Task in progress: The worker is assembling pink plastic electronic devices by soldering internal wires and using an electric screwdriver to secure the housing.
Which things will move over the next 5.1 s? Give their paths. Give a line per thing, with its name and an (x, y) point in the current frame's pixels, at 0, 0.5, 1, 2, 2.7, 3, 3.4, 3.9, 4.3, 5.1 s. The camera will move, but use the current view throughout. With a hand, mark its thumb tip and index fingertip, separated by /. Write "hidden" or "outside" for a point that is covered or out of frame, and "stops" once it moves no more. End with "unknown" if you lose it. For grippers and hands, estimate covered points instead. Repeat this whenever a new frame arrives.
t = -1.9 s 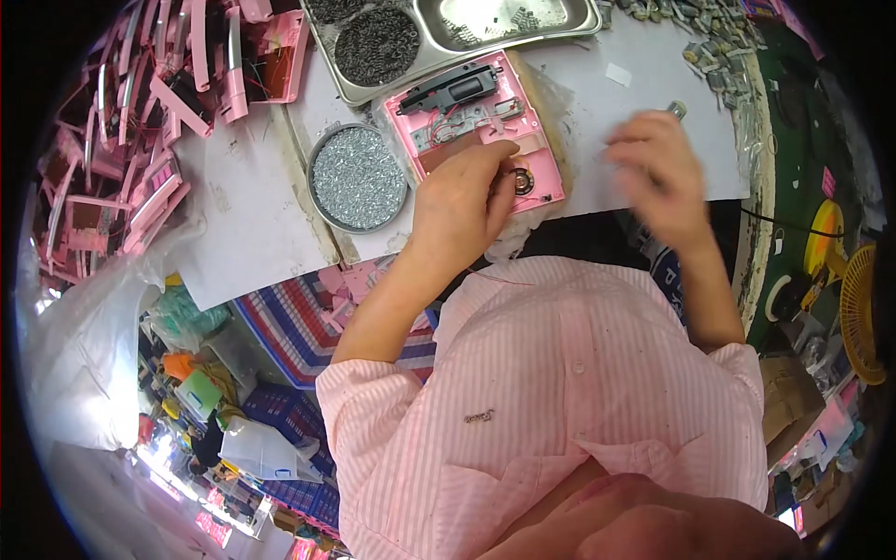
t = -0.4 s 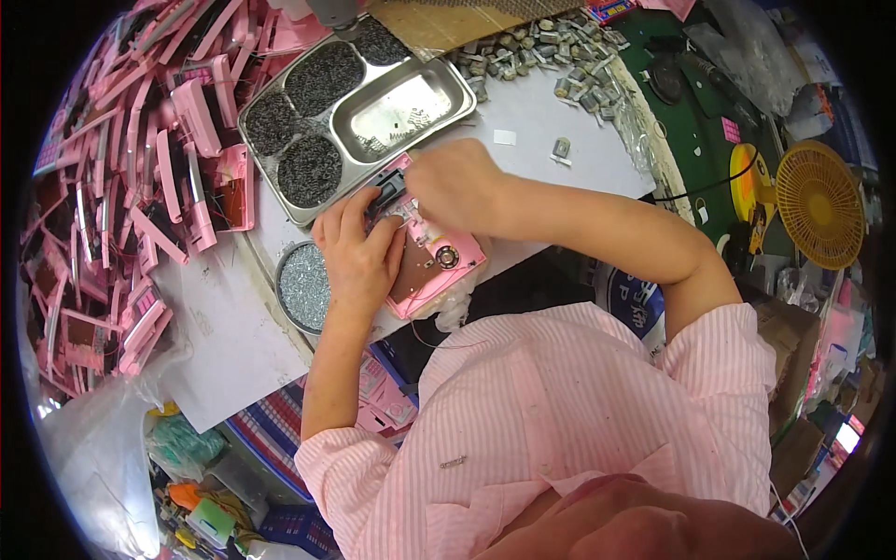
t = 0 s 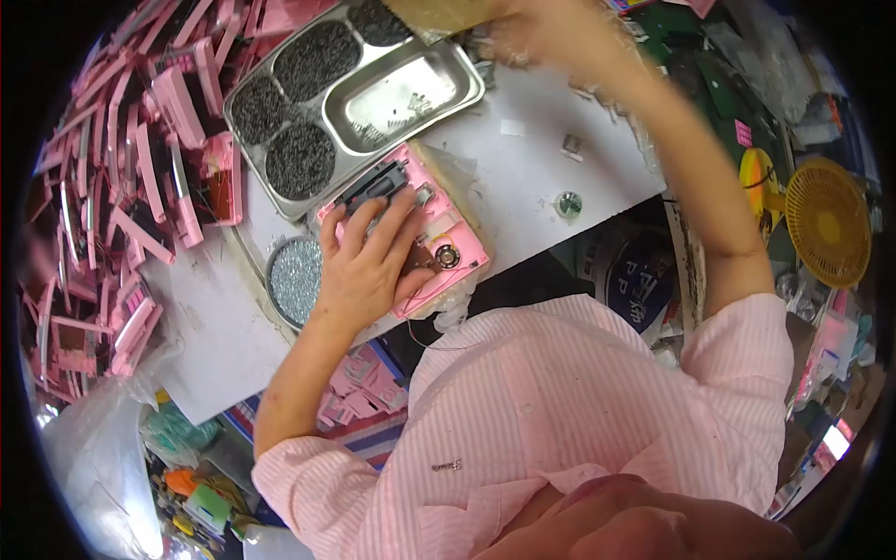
flat pink back cover: hidden hidden (658, 28) (406, 220) (399, 229) stops
grey electric screwdriver: hidden hidden hidden hidden hidden hidden (483, 113) (495, 248) (558, 229) (558, 274)
left hand: (430, 268)/(416, 213) (425, 287)/(434, 214) (425, 259)/(373, 181) (395, 256)/(328, 217) (350, 282)/(333, 266) (321, 271)/(317, 276) (406, 277)/(399, 276) (418, 275)/(405, 268) (299, 257)/(292, 257) (472, 272)/(473, 263)

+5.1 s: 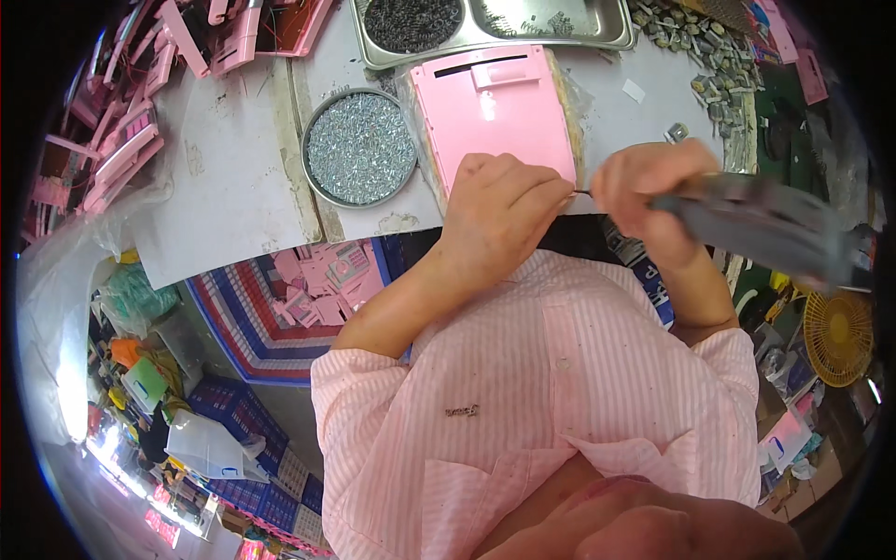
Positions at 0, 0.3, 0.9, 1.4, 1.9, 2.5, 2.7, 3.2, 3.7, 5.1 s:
grey electric screwdriver: (735, 221) (778, 234) (723, 125) (762, 140) (675, 9) (623, 19) (567, 29) (495, 50) outside (464, 22)
left hand: (555, 198)/(566, 188) (566, 198)/(572, 186) (547, 168)/(537, 165) (545, 154)/(546, 141) (380, 146)/(373, 141) (465, 147)/(462, 139) (466, 152)/(460, 143) (456, 159)/(442, 149) (367, 133)/(361, 131) (445, 148)/(433, 134)
right hand: (630, 233)/(642, 185) (743, 279)/(727, 203) (594, 107)/(611, 93) (690, 163)/(675, 94) (558, 6)/(569, 4) (577, 80)/(507, 23) (511, 109)/(463, 51) (431, 130)/(404, 75) outside (379, 102)/(353, 72)

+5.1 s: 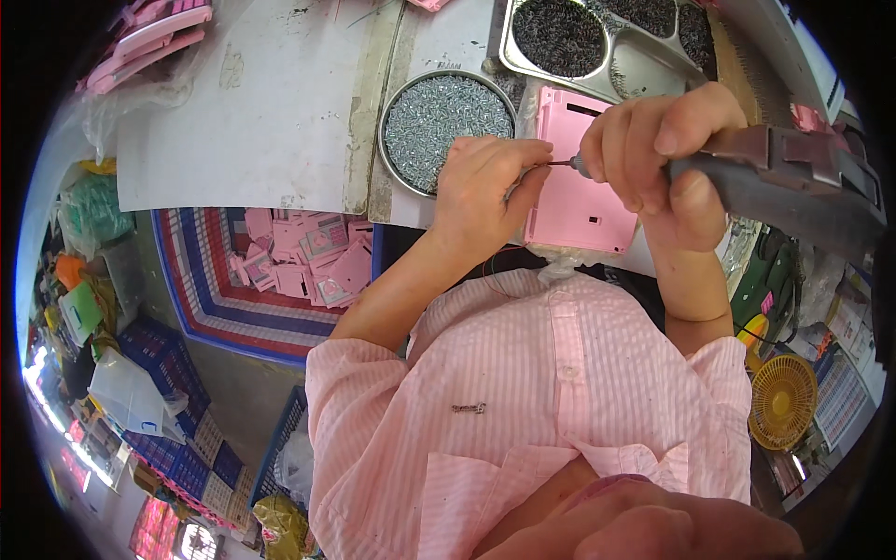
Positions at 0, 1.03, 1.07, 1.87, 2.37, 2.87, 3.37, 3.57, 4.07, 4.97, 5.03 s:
pink device housing with circuit board: hidden hidden hidden hidden (586, 177) (283, 281) hidden hidden hidden hidden hidden
flat pink back cover: (582, 176) (582, 176) (582, 176) (582, 176) (591, 168) (282, 277) hidden hidden hidden hidden hidden
grey electric screwdriver: (756, 185) (748, 169) (756, 175) (707, 274) (706, 264) (771, 252) (784, 139) (810, 74) stops
pink device housing with loose wires: hidden hidden hidden hidden hidden hidden outside outside (577, 191) (581, 171) (583, 172)
left hand: (541, 174)/(543, 159) (483, 138)/(474, 132) (487, 139)/(478, 133) (481, 196)/(491, 145) (619, 144)/(626, 112) (289, 292)/(296, 276) outside outside (499, 169)/(512, 130) (561, 235)/(564, 225) (575, 225)/(578, 215)
right hand: (707, 201)/(665, 134) (642, 170)/(635, 137) (663, 184)/(651, 147) (592, 297)/(602, 261) (566, 293)/(586, 268) (806, 361)/(812, 303) (747, 198)/(799, 116) (738, 216)/(790, 176) (643, 122)/(584, 130) (635, 199)/(640, 165) (641, 207)/(639, 178)

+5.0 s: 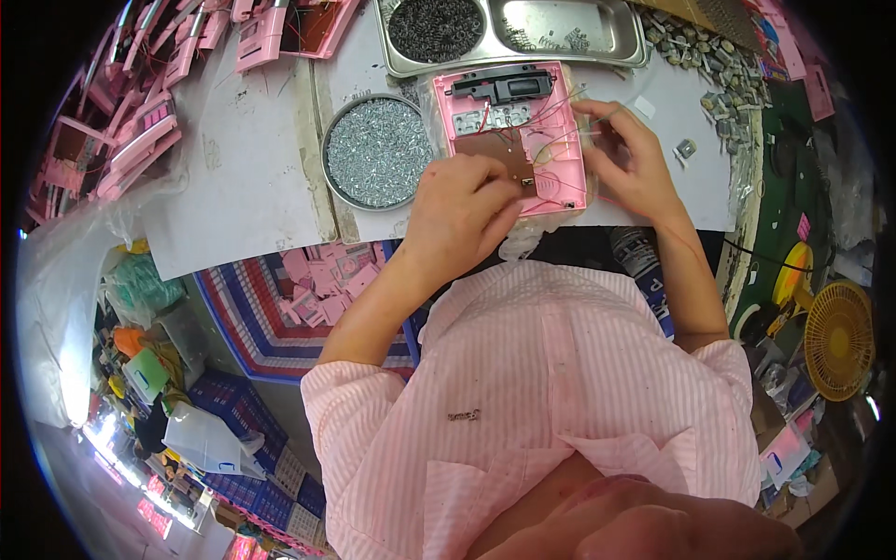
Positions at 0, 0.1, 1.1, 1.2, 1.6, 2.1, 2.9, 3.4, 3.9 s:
left hand: (512, 209)/(508, 198) (522, 195)/(519, 184) (551, 243)/(572, 225) (545, 255)/(563, 240) (473, 213)/(470, 216) (470, 263)/(476, 247) (474, 232)/(476, 217) stops
right hand: (582, 148)/(577, 111) (590, 153)/(578, 124) (611, 308)/(596, 291) (596, 290)/(582, 256) (540, 244)/(532, 203) (484, 229)/(492, 216) unknown

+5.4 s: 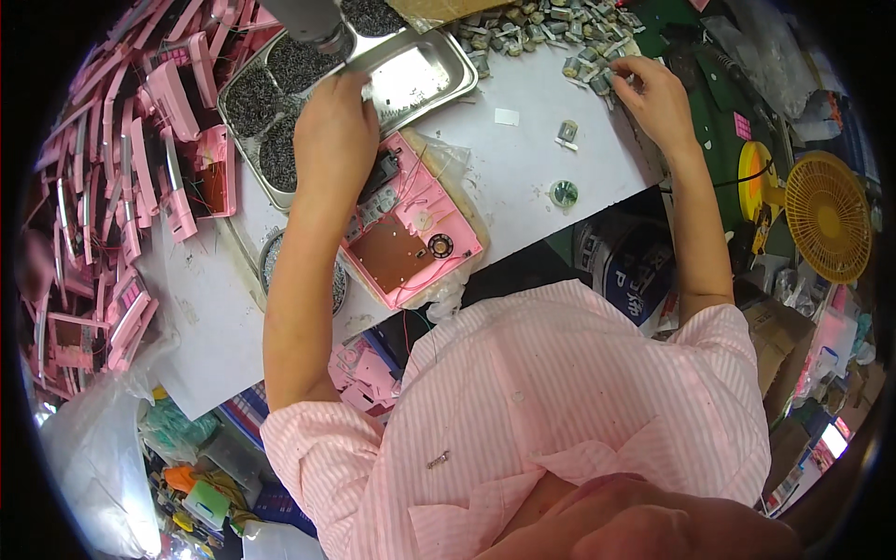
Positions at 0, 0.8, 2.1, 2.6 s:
handful of small white plastic parts: hidden hidden (764, 347) (783, 383)
left hand: (368, 103)/(367, 88) (405, 274)/(414, 256) (443, 276)/(454, 258) (408, 275)/(416, 254)
right hand: (617, 77)/(615, 63) (813, 347)/(822, 336) (755, 344)/(764, 334) (798, 382)/(796, 376)

